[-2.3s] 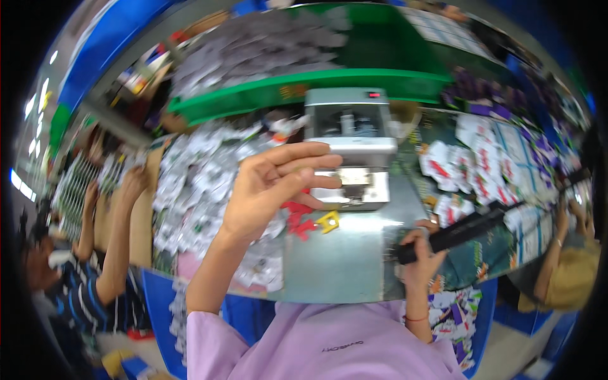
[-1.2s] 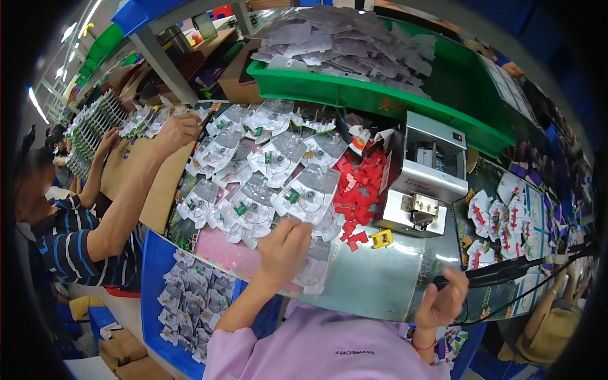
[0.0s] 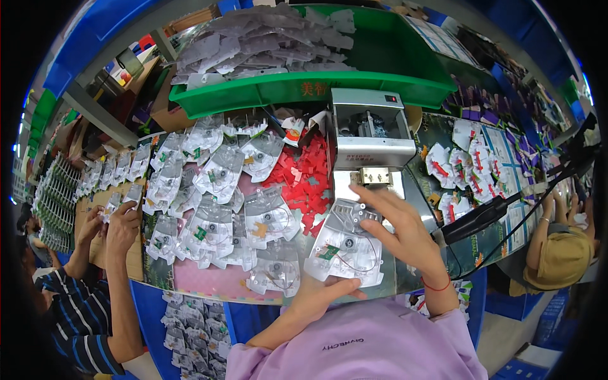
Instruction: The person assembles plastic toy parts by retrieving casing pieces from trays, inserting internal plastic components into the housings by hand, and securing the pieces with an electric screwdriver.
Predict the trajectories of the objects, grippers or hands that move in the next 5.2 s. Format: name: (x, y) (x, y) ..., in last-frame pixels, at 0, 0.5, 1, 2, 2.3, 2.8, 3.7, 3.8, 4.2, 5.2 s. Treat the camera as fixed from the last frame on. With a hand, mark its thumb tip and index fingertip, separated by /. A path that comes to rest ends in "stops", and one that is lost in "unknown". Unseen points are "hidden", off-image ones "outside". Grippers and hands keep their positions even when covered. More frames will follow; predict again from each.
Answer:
clear and white toy housing: (348, 245) (342, 234) (341, 244) (263, 235) (254, 238) (248, 237) (252, 234) (253, 233) (252, 226) (257, 215)
left hand: (356, 282)/(352, 250) (357, 278)/(353, 262) (346, 273)/(348, 266) (274, 263)/(278, 242) (263, 265)/(263, 243) (257, 263)/(263, 242) (259, 261)/(259, 239) (262, 261)/(263, 240) (260, 254)/(263, 235) (268, 245)/(267, 223)
right hand: (365, 232)/(353, 202) (349, 275)/(343, 259) (362, 315)/(366, 313) (384, 244)/(379, 236) (352, 248)/(341, 236) (324, 244)/(313, 228) (317, 231)/(306, 210) (325, 237)/(310, 217) (504, 10)/outside (514, 15)/(500, 4)

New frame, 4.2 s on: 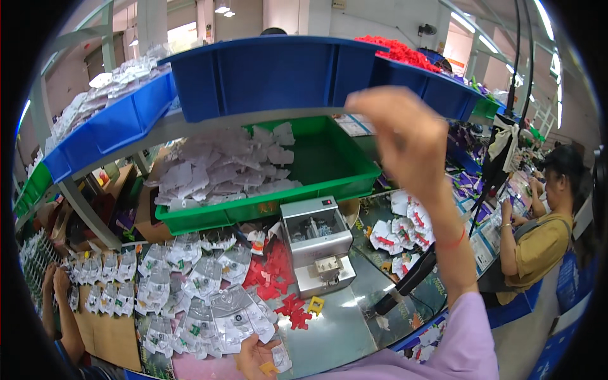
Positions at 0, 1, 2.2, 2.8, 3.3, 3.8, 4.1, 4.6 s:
clear and white toy housing: (238, 319) (241, 309) (248, 313) (247, 315) (252, 314) (252, 315) (252, 320) (254, 325)
handful of red plastic pieces: hidden hidden hidden hidden (403, 62) (418, 37) (426, 32) (367, 227)
left hand: (249, 339)/(248, 325) (254, 330)/(250, 314) (263, 333)/(260, 320) (265, 335)/(267, 323) (268, 335)/(260, 321) (269, 335)/(265, 323) (269, 343)/(265, 329) (268, 344)/(259, 328)
right hand: (375, 120)/(360, 104) (415, 79)/(404, 73) (403, 73)/(394, 63) (404, 77)/(397, 61) (400, 77)/(393, 65) (407, 40)/(411, 23) (413, 28)/(422, 13) (361, 256)/(354, 230)

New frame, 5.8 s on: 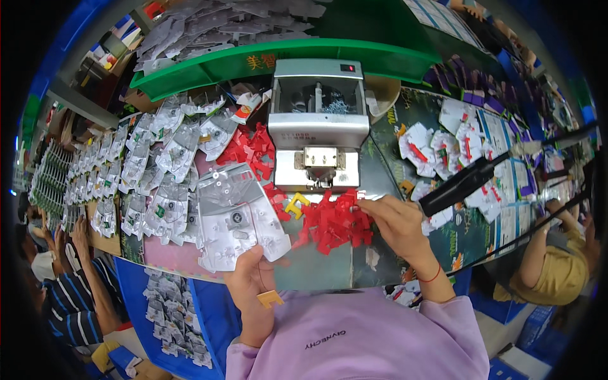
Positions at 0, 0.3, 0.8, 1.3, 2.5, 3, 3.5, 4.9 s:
clear and white toy housing: (237, 217) (243, 232) (250, 254) (271, 249) (278, 255) (282, 259) (291, 258) (306, 305)
red plastic insert: hidden hidden (361, 239) (373, 257) (286, 273) (287, 270) (293, 272) (301, 314)
left hand: (251, 251)/(248, 226) (256, 268)/(250, 237) (258, 282)/(258, 253) (276, 278)/(272, 252) (291, 279)/(289, 272) (294, 286)/(294, 275) (292, 279)/(286, 266) (292, 313)/(303, 295)
right hand: (372, 215)/(364, 203) (367, 239)/(364, 231) (362, 245)/(362, 236) (377, 258)/(375, 251) (309, 288)/(294, 283) (307, 293)/(296, 279) (309, 293)/(297, 284) (289, 227)/(290, 220)

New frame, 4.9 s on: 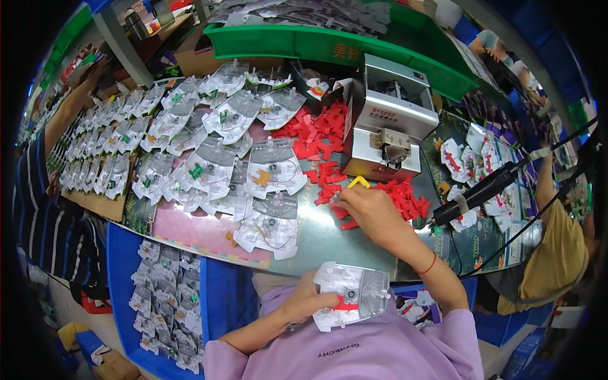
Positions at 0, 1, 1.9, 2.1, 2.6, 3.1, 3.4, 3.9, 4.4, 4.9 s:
clear and white toy housing: (351, 294) (374, 300) (367, 253) (363, 253) (343, 237) (350, 229) (350, 214) (349, 227) stops
red plastic insert: (345, 305) (364, 308) (358, 265) (355, 265) (335, 251) (344, 244) (346, 228) (345, 240) stops
red plastic insert: (339, 209) (376, 285) (360, 238) (356, 238) (334, 224) (341, 217) (343, 199) (342, 212) stops
white plastic cover plate: hidden hidden hidden hidden (366, 27) (384, 23) (407, 37) (433, 27) (432, 39) (434, 38)
left hand: (337, 303)/(347, 284) (362, 303)/(369, 263) (348, 254)/(357, 230) (345, 253)/(351, 229) (320, 244)/(322, 217) (332, 234)/(336, 210) (333, 218)/(338, 192) (332, 229)/(338, 205) (331, 235)/(337, 208) (333, 233)/(339, 213)
right hand: (341, 211)/(344, 203) (372, 285)/(369, 280) (380, 195)/(364, 181) (389, 62)/(380, 52) (376, 41)/(377, 32) (418, 30)/(412, 27) (438, 42)/(432, 37) (454, 35)/(450, 31) (450, 39)/(447, 37) (447, 43)/(445, 41)

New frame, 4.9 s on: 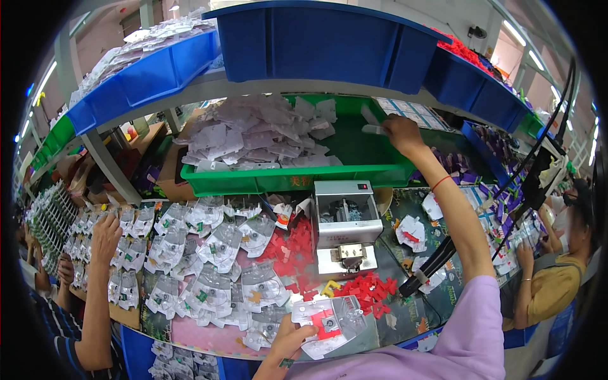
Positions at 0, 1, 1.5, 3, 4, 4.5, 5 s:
clear and white toy housing: (329, 323) (323, 327) (331, 326) (329, 308) (336, 298) (350, 297) (350, 298)
red plastic insert: (328, 333) (321, 337) (329, 337) (327, 319) (344, 304) (355, 304) (355, 307)
red plastic insert: (321, 314) (314, 319) (323, 317) (320, 300) (334, 286) (346, 284) (348, 286)
white plastic cover plate: (374, 129) (317, 152) (350, 133) (348, 167) (360, 281) (376, 286) (376, 286)
left hand: (317, 330)/(319, 313) (308, 337)/(306, 316) (318, 332)/(320, 315) (315, 315)/(316, 295) (335, 296)/(334, 281) (344, 296)/(347, 281) (347, 297)/(350, 285)
right hand: (386, 130)/(385, 128) (326, 151)/(330, 144) (363, 128)/(361, 120) (371, 166)/(366, 162) (386, 271)/(378, 263) (389, 282)/(384, 275) (390, 285)/(385, 278)

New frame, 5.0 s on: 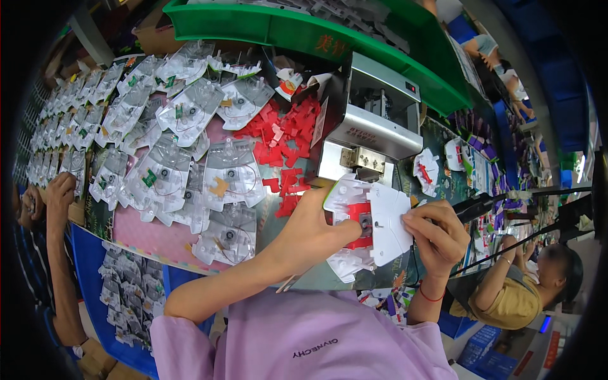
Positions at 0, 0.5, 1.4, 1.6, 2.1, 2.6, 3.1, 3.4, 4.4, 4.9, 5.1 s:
black electric screwdriver: (473, 206) (473, 206) (473, 206) (473, 206) (473, 206) (473, 206) (473, 206) (461, 212) (479, 208) (477, 215) (463, 210)
clear and white toy housing: (356, 228) (355, 231) (351, 236) (345, 242) (345, 237) (341, 239) (301, 226) (310, 223) stops
red plastic insert: (359, 243) (358, 246) (352, 253) (345, 255) (343, 247) (332, 239) hidden hidden hidden hidden hidden
red plastic insert: (358, 210) (356, 212) (352, 222) (344, 227) (341, 228) (331, 228) hidden hidden hidden hidden hidden
white plastic cover plate: (390, 223) (389, 228) (380, 235) (373, 239) (369, 231) (363, 234) (317, 230) stops
left hand: (354, 227)/(360, 209) (351, 234)/(360, 211) (349, 239)/(359, 225) (342, 243)/(351, 222) (338, 246)/(352, 203) (348, 248)/(343, 216) (310, 237)/(302, 214) (314, 237)/(304, 220) (304, 233)/(298, 222) stops
right hand: (406, 228)/(409, 218) (405, 233)/(405, 222) (396, 247)/(398, 226) (381, 267)/(379, 210) (358, 269)/(368, 210) (356, 265)/(369, 215) (437, 241)/(456, 229) (414, 226)/(445, 214) (413, 229)/(447, 193) (401, 238)/(422, 199) (393, 234)/(405, 207)

